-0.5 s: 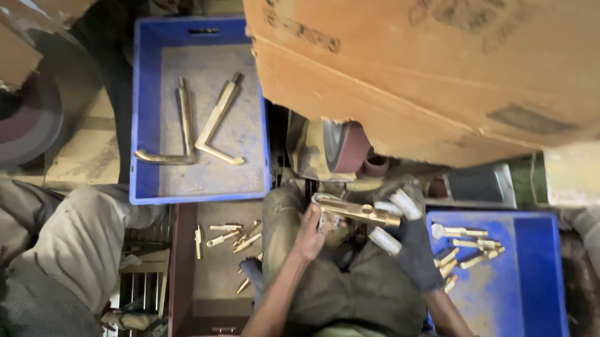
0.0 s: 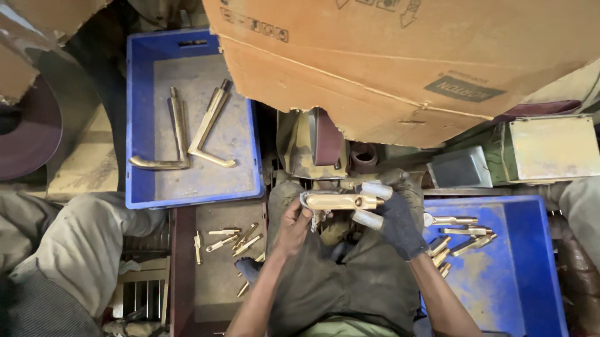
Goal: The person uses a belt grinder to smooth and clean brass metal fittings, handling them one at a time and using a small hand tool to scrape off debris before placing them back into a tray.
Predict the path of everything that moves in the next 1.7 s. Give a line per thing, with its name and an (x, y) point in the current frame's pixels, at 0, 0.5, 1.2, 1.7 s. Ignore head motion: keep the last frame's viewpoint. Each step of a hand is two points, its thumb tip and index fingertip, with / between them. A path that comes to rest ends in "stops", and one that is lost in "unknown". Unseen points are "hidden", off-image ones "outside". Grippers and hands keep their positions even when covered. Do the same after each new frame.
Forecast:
brass faucet spout fitting: (339, 201) (345, 176) stops
left hand: (309, 209)/(316, 196) (320, 182)/(328, 177) (320, 173)/(327, 172) (320, 173)/(325, 174)
right hand: (358, 215)/(365, 192) (361, 182)/(361, 172) (356, 168)/(355, 166) (356, 166)/(352, 168)

